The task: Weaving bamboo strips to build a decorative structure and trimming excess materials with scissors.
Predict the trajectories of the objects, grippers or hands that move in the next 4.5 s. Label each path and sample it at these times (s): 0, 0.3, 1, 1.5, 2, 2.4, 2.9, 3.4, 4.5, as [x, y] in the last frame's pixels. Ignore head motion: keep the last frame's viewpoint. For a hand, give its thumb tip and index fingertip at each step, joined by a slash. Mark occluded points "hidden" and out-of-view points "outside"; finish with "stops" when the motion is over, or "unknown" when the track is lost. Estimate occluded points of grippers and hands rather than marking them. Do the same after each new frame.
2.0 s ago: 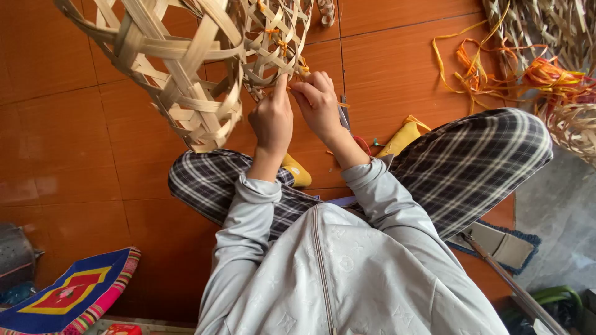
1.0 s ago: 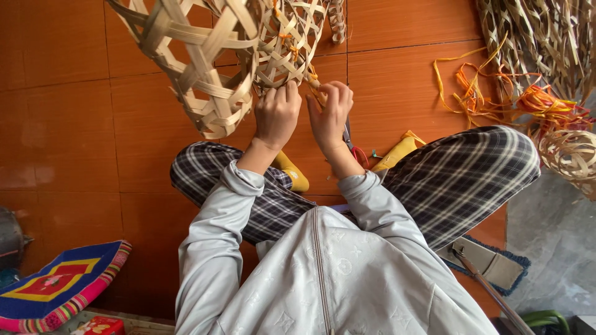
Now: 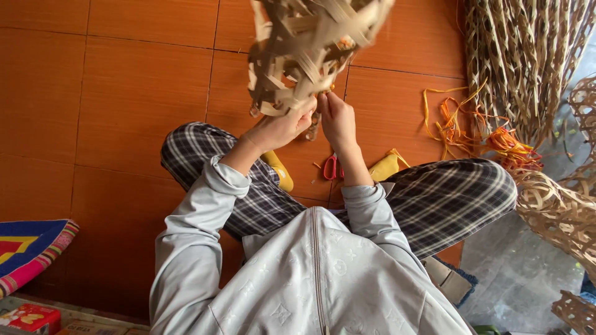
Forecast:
woven bamboo animal frame: [307, 51] [378, 37] [356, 8] outside outside [362, 28] [343, 33] [339, 36] [339, 17]
orange plastic tying string: [330, 88] [335, 85] [353, 73] [343, 84] [334, 82] [341, 84] [350, 88] [337, 93] [342, 84]
left hand: [311, 115]/[308, 111] [324, 111]/[327, 103] [356, 86]/[353, 82] [341, 88]/[333, 84] [330, 77]/[337, 72] [323, 91]/[320, 91] [341, 105]/[332, 102] [325, 106]/[319, 100] [332, 92]/[321, 93]
right hand: [320, 95]/[323, 106] [327, 111]/[325, 105] [350, 95]/[344, 83] [353, 98]/[346, 91] [346, 88]/[348, 73] [364, 101]/[361, 90] [360, 87]/[364, 83] [352, 104]/[360, 99] [346, 105]/[334, 95]

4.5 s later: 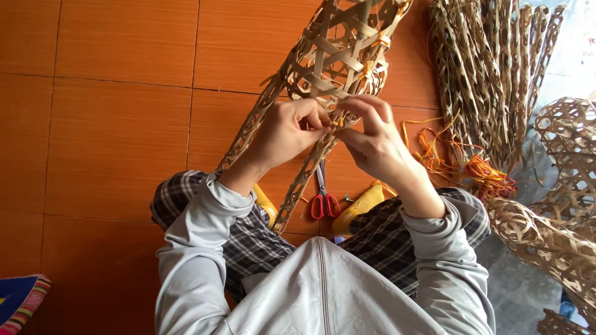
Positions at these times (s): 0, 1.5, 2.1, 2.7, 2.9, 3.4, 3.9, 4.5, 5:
woven bamboo animal frame: [335, 61] [348, 60] [341, 94] [353, 109] [374, 103] [353, 119] [265, 121] [364, 85] [364, 85]
orange plastic tying string: [339, 122] [355, 106] hidden hidden hidden hidden hidden hidden hidden
orange plastic tying string: hidden hidden hidden hidden hidden hidden [422, 180] [328, 144] [313, 118]
left hand: [329, 129]/[319, 130] [293, 100]/[296, 75] [289, 103]/[285, 86] [294, 103]/[286, 84] [300, 106]/[290, 91] [294, 99]/[290, 84] [284, 114]/[281, 111] [329, 160]/[332, 152] [270, 103]/[268, 106]
right hand: [343, 140]/[332, 133] [376, 101]/[385, 100] [341, 124]/[345, 117] [365, 153]/[366, 145] [351, 136]/[353, 128] [376, 135]/[377, 128] [390, 170]/[395, 166] [329, 151]/[328, 135] [420, 137]/[409, 136]

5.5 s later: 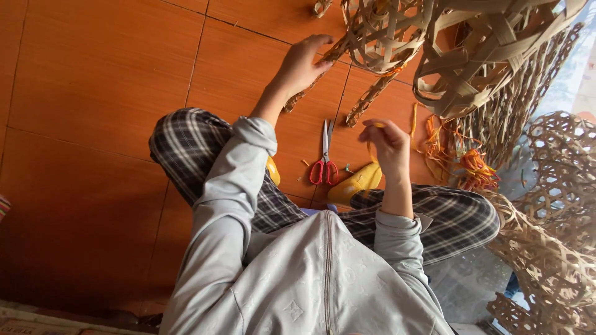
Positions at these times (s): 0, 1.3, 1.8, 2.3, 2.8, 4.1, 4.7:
woven bamboo animal frame: [400, 33] [442, 29] [431, 28] [429, 33] [433, 39] [448, 51] [459, 54]
orange plastic tying string: [372, 135] [433, 120] [408, 143] [405, 145] [399, 143] hidden hidden
left hand: [330, 62]/[330, 39] [367, 85]/[375, 59] [362, 76]/[371, 52] [369, 83]/[377, 58] [357, 82]/[368, 62] [352, 72]/[376, 70] [354, 77]/[354, 64]
right hand: [371, 127]/[366, 124] [380, 84]/[392, 70] [369, 83]/[387, 61] [365, 88]/[389, 63] [364, 91]/[397, 65] [377, 104]/[397, 82] [390, 99]/[402, 80]

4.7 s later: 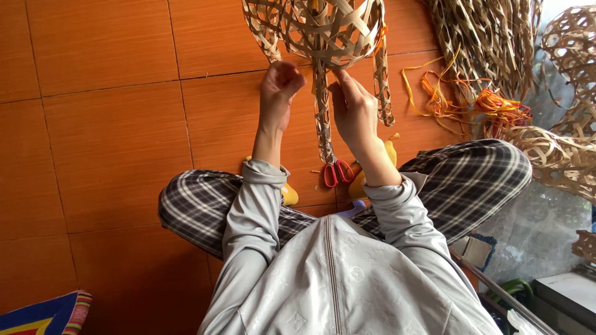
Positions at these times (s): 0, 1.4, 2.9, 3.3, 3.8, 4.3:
left hand: [301, 78]/[296, 67] [317, 79]/[304, 56] [304, 77]/[308, 59] [302, 74]/[309, 64] [304, 76]/[309, 70] [304, 77]/[311, 72]
right hand: [334, 85]/[334, 64] [326, 91]/[323, 76] [320, 89]/[319, 75] stops

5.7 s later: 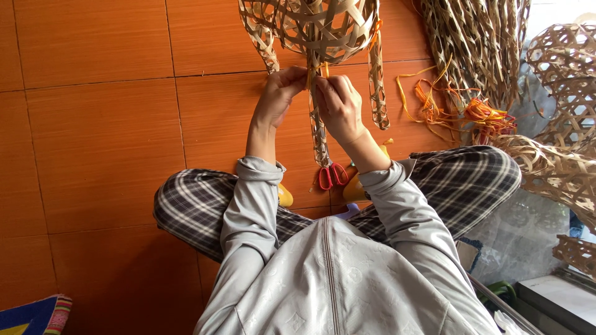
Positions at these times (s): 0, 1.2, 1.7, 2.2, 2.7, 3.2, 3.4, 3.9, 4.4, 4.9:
woven bamboo animal frame: [315, 30] [315, 28] [313, 25] [309, 27] [299, 27] [275, 37] [258, 46] [259, 55] [256, 62] [264, 68]
orange plastic tying string: [323, 70] [327, 75] [328, 76] [319, 92] [310, 77] [296, 82] [290, 82] [257, 142] [288, 124] [279, 157]
left hand: [306, 80]/[313, 74] [306, 77]/[306, 71] [303, 75]/[306, 68] [309, 91]/[315, 76] [286, 86]/[289, 79] [287, 83]/[286, 95] [284, 83]/[280, 87] [288, 95]/[285, 92] [272, 85]/[273, 92] [263, 103]/[263, 108]
right hand: [317, 87]/[316, 77] [332, 85]/[336, 82] [337, 81]/[339, 78] [332, 81]/[335, 77] [328, 75]/[328, 68] [303, 91]/[306, 89] [298, 84]/[300, 87] [287, 90]/[278, 81] [281, 93]/[276, 77] [294, 107]/[282, 95]

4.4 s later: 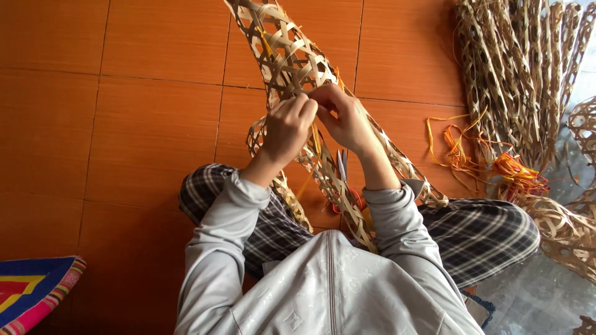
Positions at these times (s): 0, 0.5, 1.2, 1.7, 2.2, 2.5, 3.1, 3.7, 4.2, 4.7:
woven bamboo animal frame: [298, 79] [304, 85] [292, 93] [295, 103] [303, 96] [308, 88] [311, 85] [306, 83] [306, 81] [301, 77]
orange plastic tying string: [316, 140] [301, 169] [266, 166] [258, 189] [341, 160] [374, 74] [381, 117] [337, 82] [343, 101] [347, 73]
left hand: [308, 102]/[307, 108] [296, 116]/[295, 120] [312, 135]/[305, 146] [307, 149]/[298, 159] [317, 135]/[314, 130] [323, 134]/[318, 131] [312, 133]/[309, 127] [303, 129]/[303, 103] [301, 130]/[298, 124] [304, 130]/[299, 133]
right hand: [315, 110]/[313, 95] [324, 125]/[315, 112] [323, 143]/[328, 140] [335, 163]/[334, 156] [326, 141]/[327, 136] [325, 135]/[316, 120] [313, 144]/[318, 126] [300, 143]/[303, 125] [304, 129]/[299, 131] [311, 112]/[314, 104]

